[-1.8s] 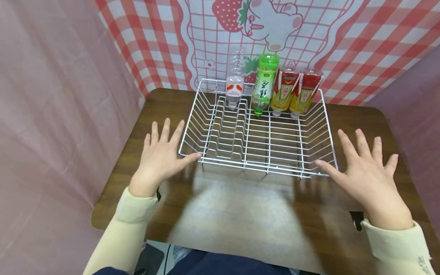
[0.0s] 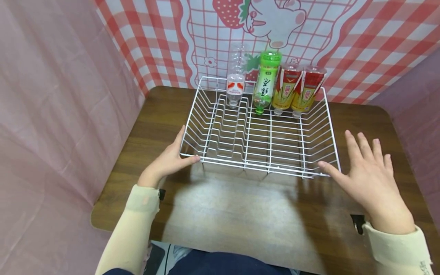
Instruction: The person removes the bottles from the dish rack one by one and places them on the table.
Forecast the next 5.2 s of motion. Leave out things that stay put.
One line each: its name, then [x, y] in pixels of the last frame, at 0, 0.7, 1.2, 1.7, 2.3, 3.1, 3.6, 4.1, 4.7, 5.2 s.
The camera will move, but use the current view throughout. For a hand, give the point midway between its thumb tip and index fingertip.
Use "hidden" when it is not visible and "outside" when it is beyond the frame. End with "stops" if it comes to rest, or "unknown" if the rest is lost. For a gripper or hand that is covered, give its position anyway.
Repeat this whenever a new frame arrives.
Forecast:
right hand: [337, 147] [340, 137] [344, 129] [341, 125] [344, 121] [343, 111] [342, 109] [339, 108] [334, 106] [334, 103]

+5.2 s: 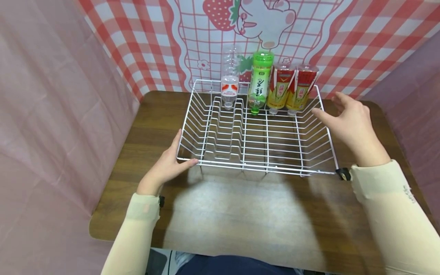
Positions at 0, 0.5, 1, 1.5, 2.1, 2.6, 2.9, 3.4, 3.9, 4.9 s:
right hand: [328, 100] [326, 99] [324, 97] [323, 96] [320, 95] [318, 96] [318, 96] [317, 94] [318, 92] [308, 94]

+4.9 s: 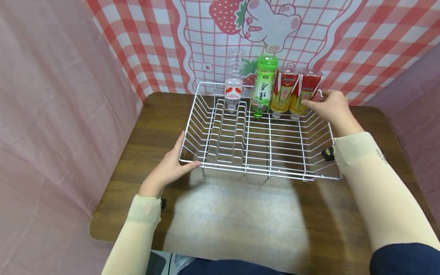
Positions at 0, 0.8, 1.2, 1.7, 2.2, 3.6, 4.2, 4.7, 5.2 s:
plastic bottle with red and gold label: [306, 94] [306, 94] [306, 94] [306, 94] [306, 94] [306, 92] [307, 93] [310, 92] [313, 88]
right hand: [312, 99] [307, 100] [306, 99] [304, 99] [302, 99] [301, 99] [302, 99] [304, 100] [308, 96]

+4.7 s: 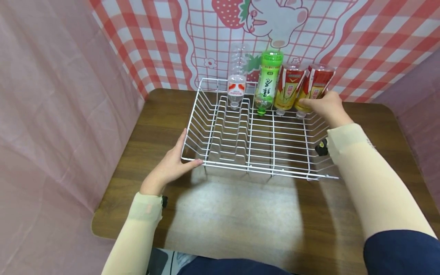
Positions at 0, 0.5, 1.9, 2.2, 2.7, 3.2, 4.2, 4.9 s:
plastic bottle with red and gold label: [316, 89] [319, 85] [323, 81] [324, 81] [321, 81] [320, 82] [318, 83] [314, 85]
right hand: [309, 97] [314, 93] [317, 92] [317, 93] [316, 94] [316, 95] [315, 96] [312, 98]

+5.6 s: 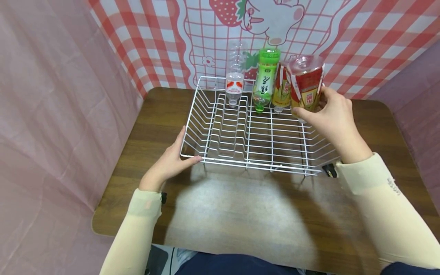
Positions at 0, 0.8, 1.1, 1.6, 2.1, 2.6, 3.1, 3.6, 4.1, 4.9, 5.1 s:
plastic bottle with red and gold label: [305, 86] [302, 90] [301, 91] [297, 94] [294, 96] [293, 99] [291, 103] [289, 105] [286, 109] [279, 117] [278, 118]
right hand: [304, 101] [304, 105] [304, 105] [302, 108] [299, 111] [298, 112] [297, 115] [297, 118] [295, 120] [289, 127] [287, 128]

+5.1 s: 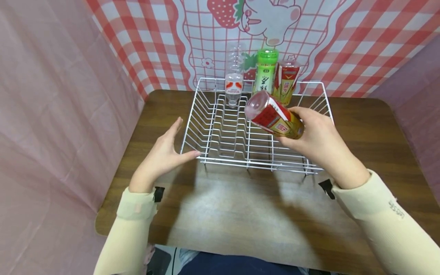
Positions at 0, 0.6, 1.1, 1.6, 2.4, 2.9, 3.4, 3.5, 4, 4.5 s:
plastic bottle with red and gold label: [276, 117] [273, 120] [270, 122] [269, 125] [267, 130] [264, 134] [262, 138] [261, 138] stops
right hand: [286, 127] [284, 128] [282, 129] [281, 131] [281, 135] [278, 138] [276, 141] stops

